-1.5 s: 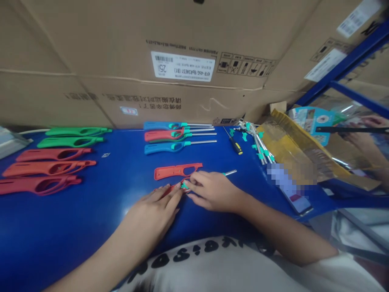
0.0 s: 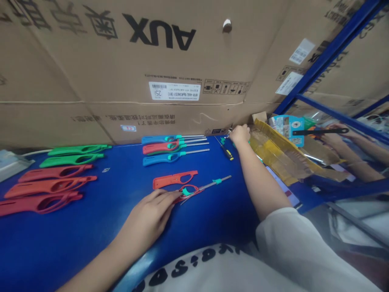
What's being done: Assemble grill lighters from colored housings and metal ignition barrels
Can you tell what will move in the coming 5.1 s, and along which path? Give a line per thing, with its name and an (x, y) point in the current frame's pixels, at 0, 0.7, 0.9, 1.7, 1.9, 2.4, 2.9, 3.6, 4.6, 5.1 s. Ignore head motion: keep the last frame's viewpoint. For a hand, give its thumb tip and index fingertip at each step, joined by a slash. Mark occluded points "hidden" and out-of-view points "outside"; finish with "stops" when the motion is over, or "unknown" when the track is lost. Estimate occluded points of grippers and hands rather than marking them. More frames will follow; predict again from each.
red lighter body with green trigger and metal barrel: (187, 192) (187, 195) (187, 195) (187, 194) (185, 195) (181, 199) (185, 196) (185, 198) (187, 194) (186, 195)
small clear gas cartridge: hidden hidden hidden (223, 136) (187, 162) (161, 187) (168, 191) (169, 193) (173, 198) (173, 196)
left hand: (175, 204)/(182, 196) (175, 206)/(184, 199) (174, 206)/(184, 200) (176, 206)/(185, 196) (175, 197)/(178, 182) (167, 182)/(171, 186) (175, 190)/(176, 186) (175, 190)/(175, 187) (181, 196)/(179, 194) (180, 192)/(182, 194)
right hand: (231, 132)/(233, 133) (233, 130)/(235, 130) (229, 132)/(234, 132) (225, 140)/(228, 140) (191, 168)/(195, 167) (187, 209)/(182, 202) (188, 201)/(190, 202) (185, 196)/(188, 195) (187, 192)/(188, 191) (187, 195)/(187, 194)

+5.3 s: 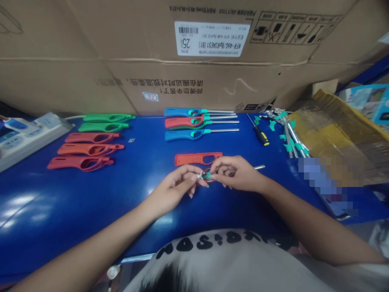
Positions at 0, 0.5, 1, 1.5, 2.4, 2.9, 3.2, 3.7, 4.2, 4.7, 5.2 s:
right hand: (210, 179)/(212, 176) (209, 175)/(209, 177) (209, 176)/(209, 178) (209, 176)/(209, 178) (207, 177)/(208, 178) (207, 176)/(207, 179) (207, 177)/(206, 179) (209, 173)/(209, 176) stops

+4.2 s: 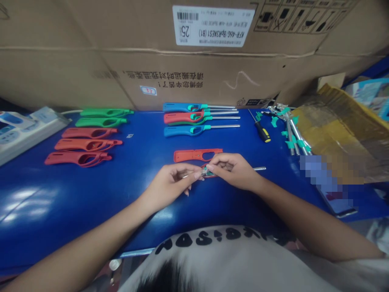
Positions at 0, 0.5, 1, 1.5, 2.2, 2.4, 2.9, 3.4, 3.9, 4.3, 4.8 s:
left hand: (204, 175)/(204, 173) (203, 173)/(205, 174) (201, 172)/(204, 176) (202, 175)/(207, 177) (193, 175)/(194, 175) (194, 178)/(195, 175) (193, 179)/(194, 175) (189, 178)/(192, 174) (186, 179)/(189, 178) stops
right hand: (207, 168)/(208, 172) (208, 169)/(208, 173) (209, 169)/(208, 173) (208, 172)/(208, 176) (210, 164)/(209, 168) (211, 164)/(210, 168) (212, 164)/(209, 168) (208, 191)/(196, 176) (212, 193)/(197, 175) (208, 191)/(197, 173) (211, 186)/(197, 175)

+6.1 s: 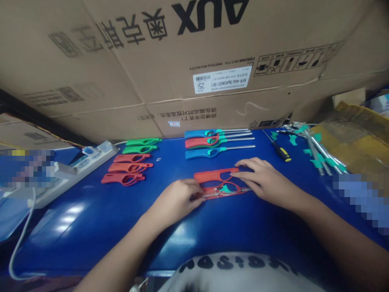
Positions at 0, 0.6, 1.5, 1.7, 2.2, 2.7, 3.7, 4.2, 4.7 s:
red lighter housing cover half: (216, 175) (224, 169) (220, 189) (221, 190) (221, 189) (221, 189) (221, 189) (220, 189) (220, 183)
left hand: (204, 198)/(206, 197) (206, 188)/(212, 177) (211, 198)/(213, 188) (211, 199)/(212, 188) (211, 198)/(213, 188) (211, 198)/(213, 188) (211, 198)/(213, 188) (211, 197)/(212, 188) (212, 193)/(213, 181)
right hand: (244, 177)/(231, 176) (241, 171)/(241, 173) (230, 195)/(224, 184) (231, 196)/(224, 185) (231, 196)/(226, 186) (231, 195)/(226, 185) (231, 196)/(225, 184) (231, 194)/(225, 183) (233, 185)/(225, 176)

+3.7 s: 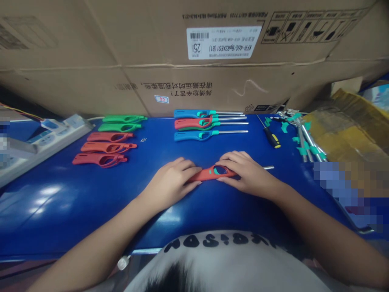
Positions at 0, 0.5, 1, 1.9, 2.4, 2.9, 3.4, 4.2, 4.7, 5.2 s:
red lighter housing cover half: (210, 173) (209, 173) (210, 167) (195, 156) stops
left hand: (200, 181)/(202, 172) (200, 181)/(201, 172) (201, 176)/(202, 165) (191, 164)/(193, 160) (195, 181)/(199, 178) (194, 180)/(199, 175) (198, 181)/(205, 177) (195, 179)/(200, 178) stops
right hand: (220, 179)/(215, 168) (220, 177)/(214, 167) (223, 168)/(216, 160) (233, 167)/(231, 167) (232, 172)/(235, 175) stops

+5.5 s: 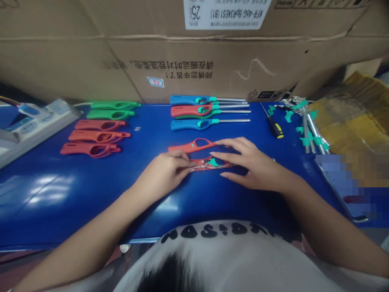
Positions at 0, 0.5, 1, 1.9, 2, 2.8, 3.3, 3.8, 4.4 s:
right hand: (225, 174)/(212, 157) (216, 184)/(200, 165) (215, 181)/(202, 164) (215, 176)/(205, 168) (214, 176)/(205, 169) (218, 166)/(213, 158) (219, 166)/(212, 158) (223, 164)/(213, 157) (227, 163)/(216, 160)

